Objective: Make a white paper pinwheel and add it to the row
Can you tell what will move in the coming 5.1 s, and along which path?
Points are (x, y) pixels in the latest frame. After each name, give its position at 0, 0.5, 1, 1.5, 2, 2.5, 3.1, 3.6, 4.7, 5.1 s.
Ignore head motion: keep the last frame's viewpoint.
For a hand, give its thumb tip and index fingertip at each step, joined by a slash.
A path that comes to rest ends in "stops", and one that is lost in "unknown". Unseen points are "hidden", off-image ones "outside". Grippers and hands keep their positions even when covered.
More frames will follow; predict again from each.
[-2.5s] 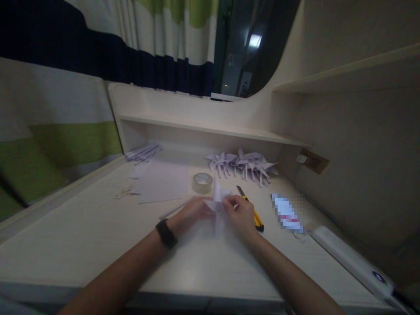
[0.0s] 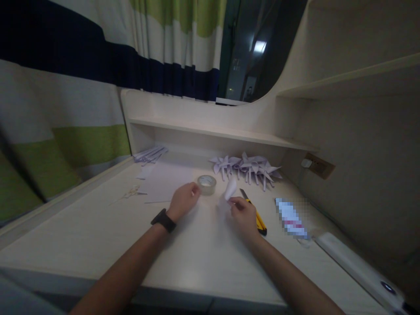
left hand: (202, 191)/(201, 194) (200, 195)/(203, 194) (215, 195)/(218, 196) (219, 201)/(223, 197) (219, 200)/(221, 196) (218, 201)/(222, 196) (219, 202)/(220, 200) (220, 206)/(222, 201) (219, 205)/(223, 200) (220, 211)/(222, 213)
right hand: (230, 203)/(226, 203) (233, 202)/(229, 198) (233, 203)/(230, 204) (231, 207)/(229, 208) (231, 207)/(230, 207) (230, 207)/(230, 210) (231, 208)/(229, 211) (229, 207)/(227, 210) (229, 204)/(228, 207) (238, 194)/(238, 201)

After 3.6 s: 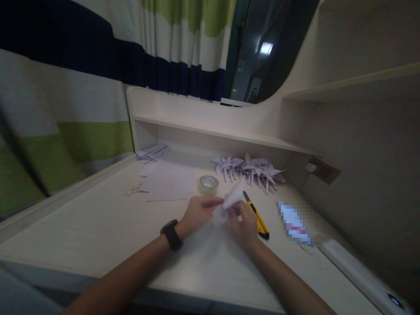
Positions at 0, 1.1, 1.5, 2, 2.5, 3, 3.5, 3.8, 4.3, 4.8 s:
white paper pinwheel: (226, 204) (229, 203) (237, 200) (231, 188) (231, 182) (218, 181) (222, 180) (224, 182) (228, 181) (228, 180)
left hand: (223, 207)/(224, 202) (222, 206)/(225, 201) (222, 213)/(224, 214) (217, 205)/(219, 207) (214, 199)/(217, 199) (222, 213)/(222, 215) (220, 204)/(220, 200) (219, 203)/(220, 201) (221, 206)/(222, 200) (221, 208)/(224, 200)
right hand: (231, 209)/(229, 211) (232, 206)/(230, 209) (241, 196)/(241, 203) (249, 192)/(249, 189) (246, 194)/(244, 201) (224, 205)/(220, 212) (240, 197)/(242, 194) (230, 205)/(231, 213) (240, 198)/(238, 196) (241, 197)/(240, 191)

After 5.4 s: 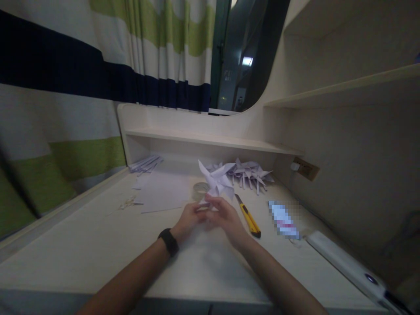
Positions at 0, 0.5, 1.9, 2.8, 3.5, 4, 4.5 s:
white paper pinwheel: (215, 179) (207, 181) (235, 169) stops
left hand: (213, 213)/(215, 208) (210, 209)/(212, 205) (214, 218)/(215, 217) (217, 233)/(209, 239) stops
right hand: (210, 214)/(207, 203) (209, 219)/(209, 221) (234, 186)/(239, 186) (293, 221)/(289, 222) (289, 222)/(286, 225) stops

